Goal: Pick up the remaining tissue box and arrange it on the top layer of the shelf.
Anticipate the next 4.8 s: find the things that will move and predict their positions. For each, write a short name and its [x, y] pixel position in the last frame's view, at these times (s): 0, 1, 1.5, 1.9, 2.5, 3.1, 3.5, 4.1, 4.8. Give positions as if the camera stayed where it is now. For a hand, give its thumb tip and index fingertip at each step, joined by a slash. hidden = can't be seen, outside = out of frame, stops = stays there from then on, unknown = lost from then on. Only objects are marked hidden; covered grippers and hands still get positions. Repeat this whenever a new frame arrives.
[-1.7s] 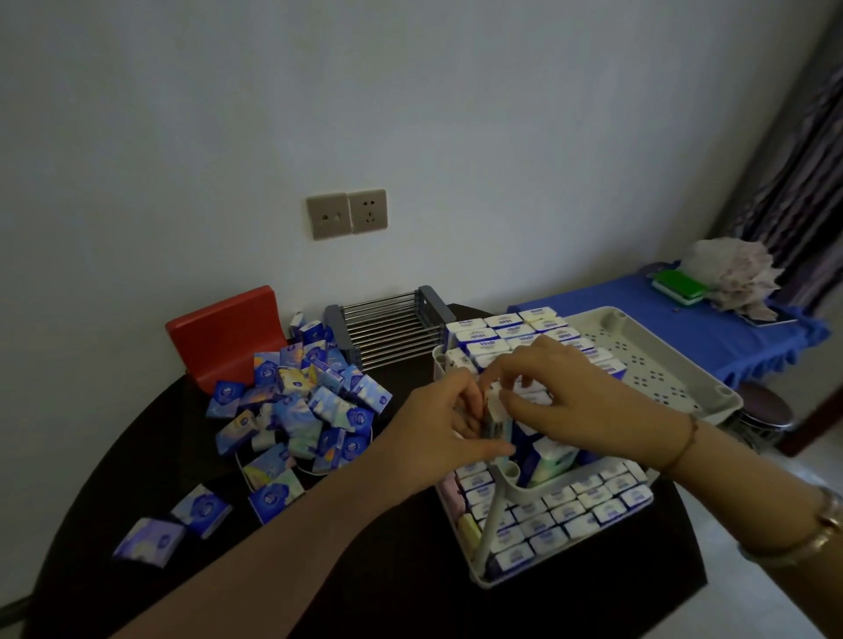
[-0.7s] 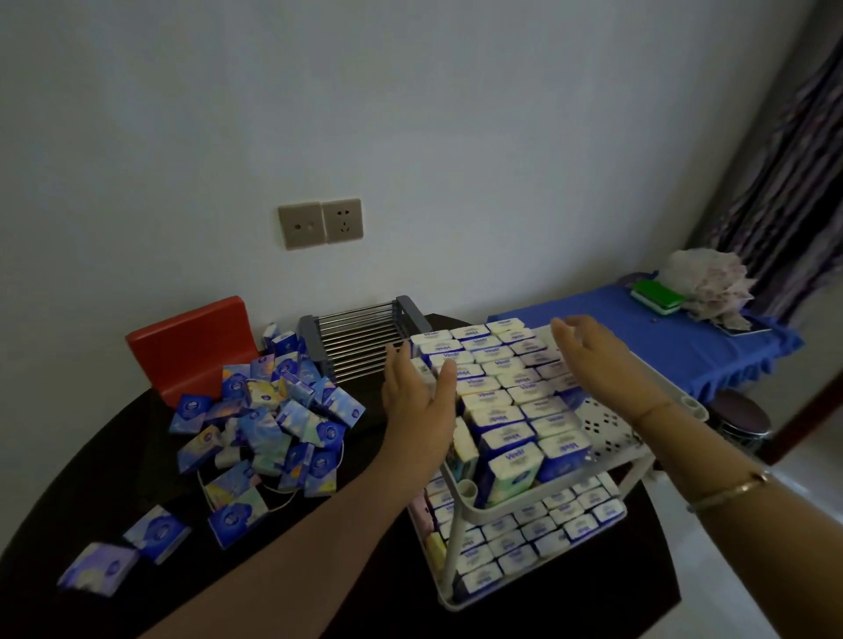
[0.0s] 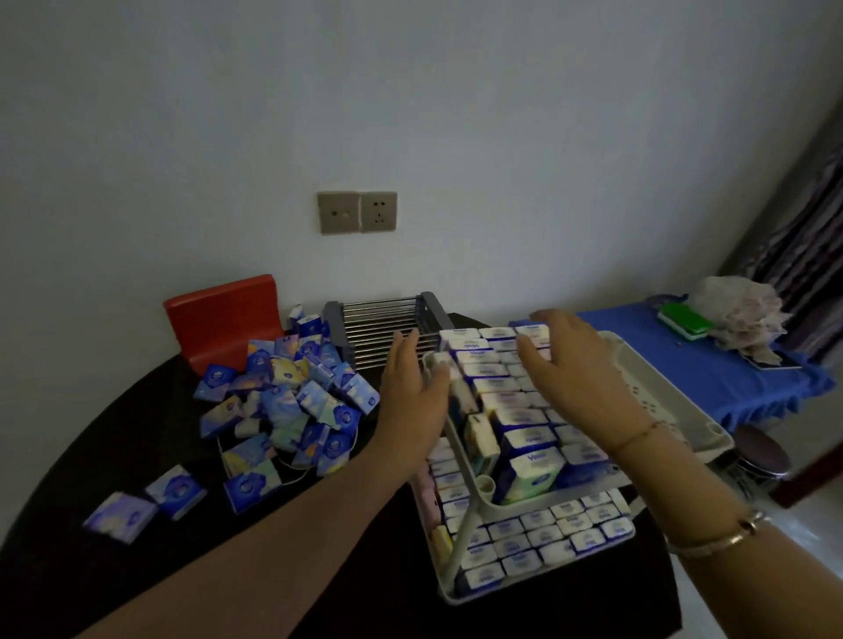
lavender tissue pack: [121, 516] [95, 507] [176, 567] [164, 598] [204, 532] [233, 476] [250, 402] [516, 370] [641, 432]
dark blue and white tissue pack: [175, 491] [175, 491] [175, 491] [175, 491] [240, 557] [264, 481] [313, 399] [540, 349] [616, 413]
dark blue and green tissue pack: [252, 485] [252, 473] [308, 494] [290, 528] [290, 531] [298, 475] [282, 375] [574, 343] [634, 397]
left hand: [442, 356]/[416, 321] [181, 512]/[154, 467] [211, 568]/[195, 506] [209, 604]/[144, 536] [238, 532]/[173, 535] [270, 468]/[251, 441] [297, 381]/[305, 356] [549, 322]/[565, 328] [602, 450]/[565, 372]
right hand: [521, 333]/[532, 312] [244, 519]/[230, 484] [296, 535]/[295, 505] [295, 553]/[297, 492] [302, 564]/[305, 490] [313, 508]/[301, 443] [297, 410]/[313, 348] [510, 391]/[559, 317] [621, 435]/[610, 382]

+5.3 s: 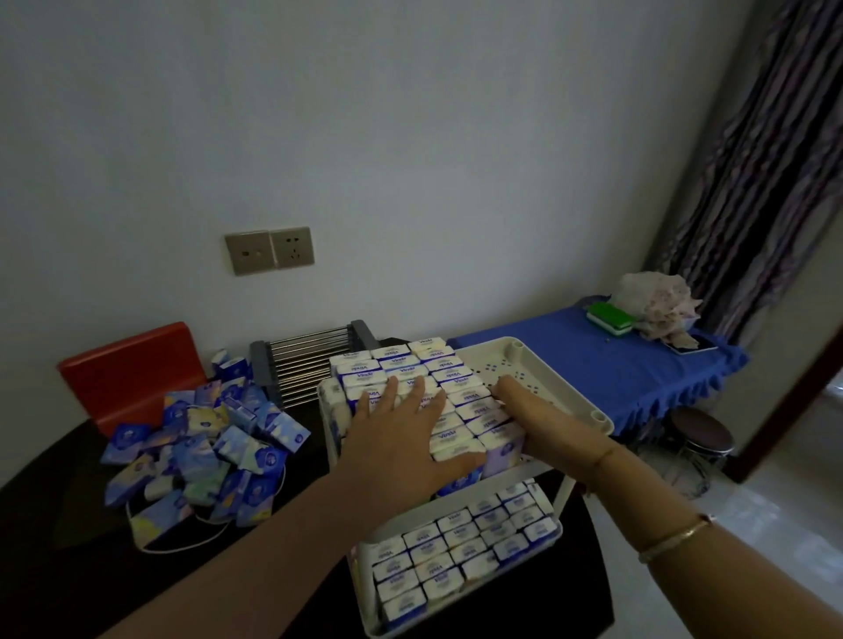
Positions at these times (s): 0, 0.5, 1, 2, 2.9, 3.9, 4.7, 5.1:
light blue and yellow tissue pack: [161, 518] [161, 518] [166, 516] [176, 512] [123, 513] [223, 386] [508, 351] [479, 363]
dark blue and orange tissue pack: [230, 494] [230, 494] [230, 494] [227, 495] [145, 509] [258, 381] [516, 328] [474, 347]
dark blue and yellow tissue pack: [257, 499] [257, 499] [257, 499] [245, 501] [253, 494] [269, 377] [524, 316] [479, 332]
left hand: [479, 455]/[445, 382] [410, 406]/[394, 374] [89, 495]/[103, 486] [168, 532]/[170, 486] [145, 489]/[143, 484] [297, 419]/[250, 309] [453, 343]/[438, 309] [438, 359]/[438, 328]
right hand: [492, 381]/[467, 398] [445, 381]/[442, 336] [143, 463]/[146, 432] [217, 508]/[236, 463] [233, 506]/[271, 470] [264, 389]/[286, 390] [511, 355]/[515, 327] [477, 371]/[479, 318]

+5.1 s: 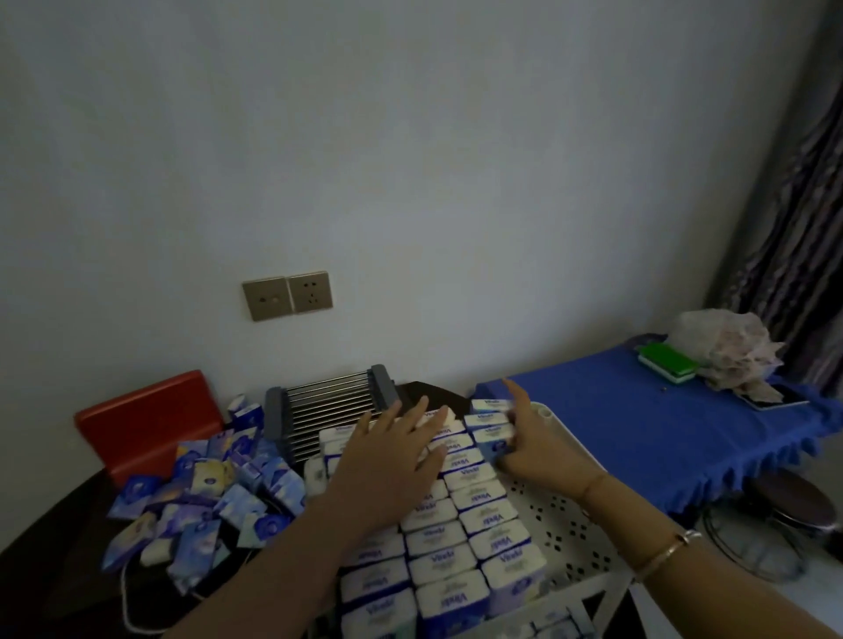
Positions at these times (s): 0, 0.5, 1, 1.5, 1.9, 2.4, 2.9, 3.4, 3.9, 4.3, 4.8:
dark blue and yellow tissue pack: [493, 406] [475, 410] stops
orange and blue tissue pack: [129, 541] [129, 541] [129, 541] [129, 541] [129, 541] [138, 533] [128, 533] [111, 552] [53, 566] [62, 520] [370, 406]
light blue tissue pack: [195, 551] [195, 551] [195, 551] [195, 551] [195, 551] [199, 545] [175, 534] [136, 547] [91, 561] [132, 504] [408, 386]
dark blue and green tissue pack: [265, 528] [265, 528] [265, 528] [265, 528] [265, 528] [265, 528] [265, 528] [255, 535] [175, 560] [126, 498] [419, 383]
left hand: [441, 440]/[445, 398] [441, 441]/[445, 399] [368, 418]/[379, 405] [0, 564]/[26, 553] [33, 590]/[45, 549] [134, 566]/[146, 511] [135, 548]/[146, 505] [136, 539]/[143, 517] [88, 575]/[98, 520] [116, 559]/[122, 476] [413, 428]/[407, 364]
right hand: [492, 452]/[497, 384] [485, 466]/[479, 456] [446, 423]/[431, 384] [73, 531]/[79, 489] [149, 553]/[160, 525] [169, 560]/[217, 519] [159, 553]/[196, 518] [249, 559]/[265, 514] [173, 594]/[198, 530] [113, 535]/[153, 439] [373, 398]/[414, 364]

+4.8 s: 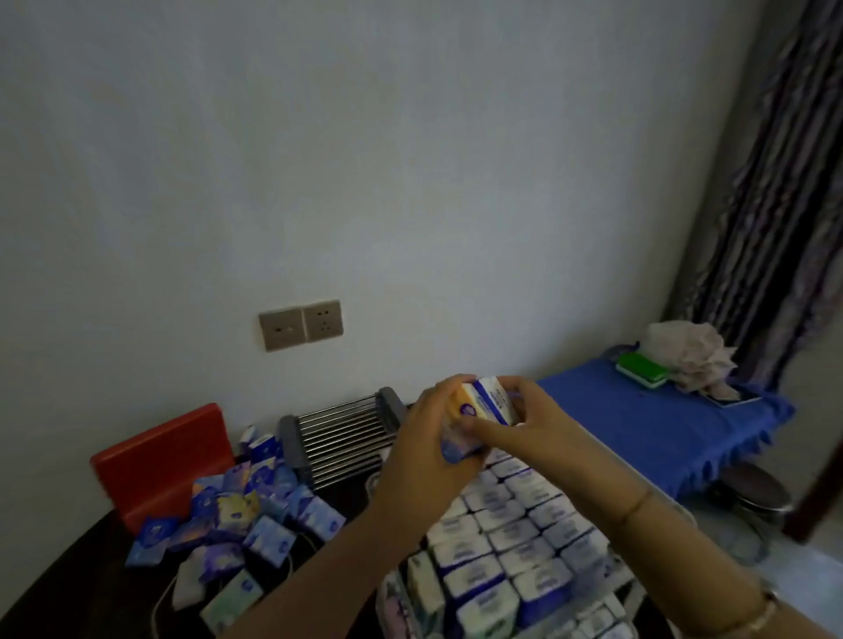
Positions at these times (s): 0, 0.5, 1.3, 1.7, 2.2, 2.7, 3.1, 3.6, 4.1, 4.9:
orange and blue tissue pack: [465, 420] [607, 451] [567, 482] [577, 483] stops
light blue tissue pack: [485, 402] [608, 426] [550, 463] [556, 463] hidden hidden hidden hidden hidden hidden
dark blue and green tissue pack: [499, 398] [614, 412] [547, 452] [555, 454] hidden hidden hidden hidden hidden hidden
lavender tissue pack: [221, 560] [221, 560] [221, 560] [221, 560] [221, 560] [221, 560] [221, 560] [229, 562] [230, 557] [204, 558]
pale blue patterned tissue pack: [269, 540] [269, 540] [269, 540] [269, 540] [269, 540] [269, 540] [269, 540] [269, 545] [248, 544] [218, 545]
pale blue tissue pack: [320, 519] [320, 519] [320, 519] [320, 519] [320, 519] [320, 519] [320, 519] [320, 519] [320, 519] [284, 541]
left hand: [491, 438]/[482, 383] [539, 465]/[509, 419] [533, 474]/[508, 428] [529, 470]/[513, 429] [316, 525]/[315, 489] [75, 630]/[97, 593] [160, 609]/[159, 560] [228, 571]/[216, 540] [229, 580]/[224, 541] [214, 573]/[207, 529]
right hand: [458, 414]/[482, 382] [596, 453]/[600, 412] [561, 497]/[548, 457] [587, 485]/[584, 442] [367, 503]/[358, 463] [198, 587]/[198, 557] [238, 571]/[245, 542] [267, 571]/[283, 530] [234, 571]/[242, 518] [274, 564]/[290, 527]

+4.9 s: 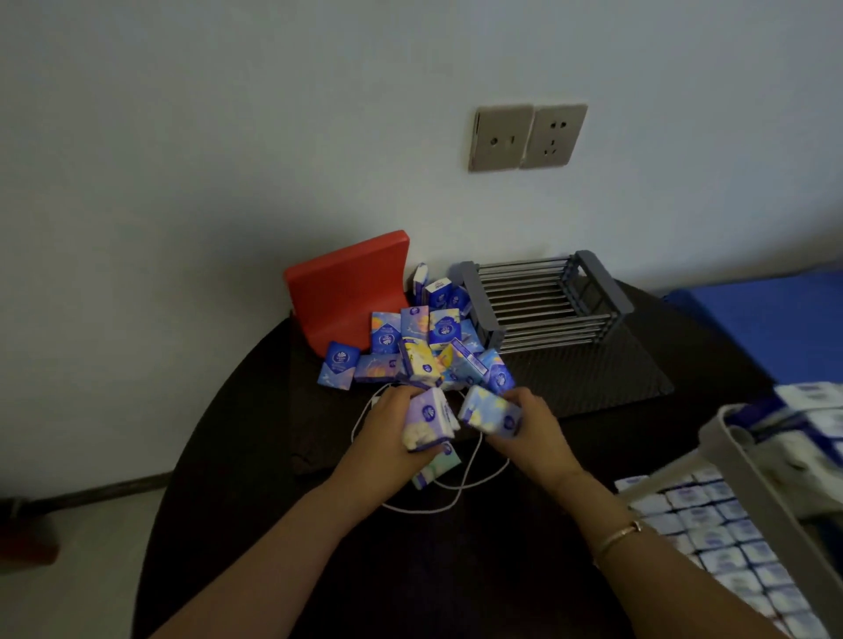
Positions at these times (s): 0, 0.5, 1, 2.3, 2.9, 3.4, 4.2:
lavender tissue pack: [427, 419] [601, 510] outside outside hidden hidden hidden
pale blue patterned tissue pack: [447, 412] [645, 508] outside outside hidden hidden hidden
pale blue tissue pack: [490, 412] [686, 503] outside outside hidden hidden hidden
dark blue and orange tissue pack: [495, 373] [495, 373] [495, 373] [495, 373] [495, 373] [495, 373] [486, 357]
left hand: [448, 443]/[432, 391] [638, 571]/[646, 469] outside outside outside [422, 510]/[423, 461] [450, 461]/[432, 427]
right hand: [488, 437]/[500, 401] [658, 588]/[664, 467] outside outside outside [516, 490]/[509, 469] [467, 369]/[489, 346]

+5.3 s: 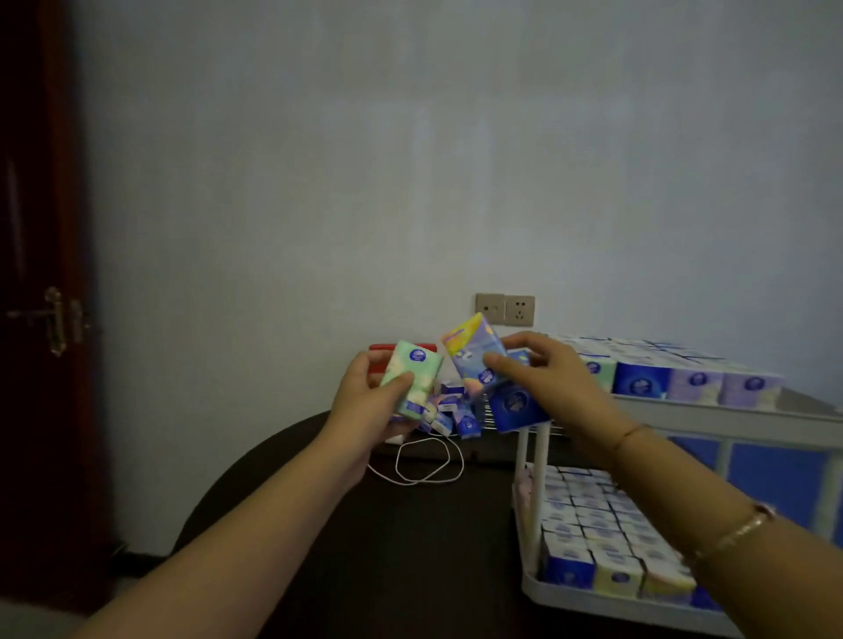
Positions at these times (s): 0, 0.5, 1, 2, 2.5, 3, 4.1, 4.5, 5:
mint green tissue pack: [411, 378] [536, 323] [571, 282] [739, 312] hidden hidden hidden hidden hidden
blue, yellow and pink tissue pack: [476, 352] [554, 367] [597, 294] [748, 303] [710, 355] [710, 354] hidden hidden hidden
dark blue and orange tissue pack: [518, 398] [627, 368] [688, 258] [773, 307] [735, 371] [732, 362] hidden hidden hidden
left hand: [411, 374]/[404, 358] [559, 348]/[547, 313] [590, 273]/[586, 286] [760, 294]/[707, 272] [706, 354]/[690, 342] [705, 356]/[687, 342] [642, 323]/[643, 327] [374, 379]/[388, 381] [374, 424]/[374, 404]
right hand: [482, 353]/[488, 348] [570, 348]/[576, 325] [688, 251]/[691, 227] [777, 309]/[744, 301] [736, 374]/[694, 349] [724, 371]/[751, 367] [702, 302]/[686, 296] [435, 376]/[431, 369] [426, 422]/[429, 397]

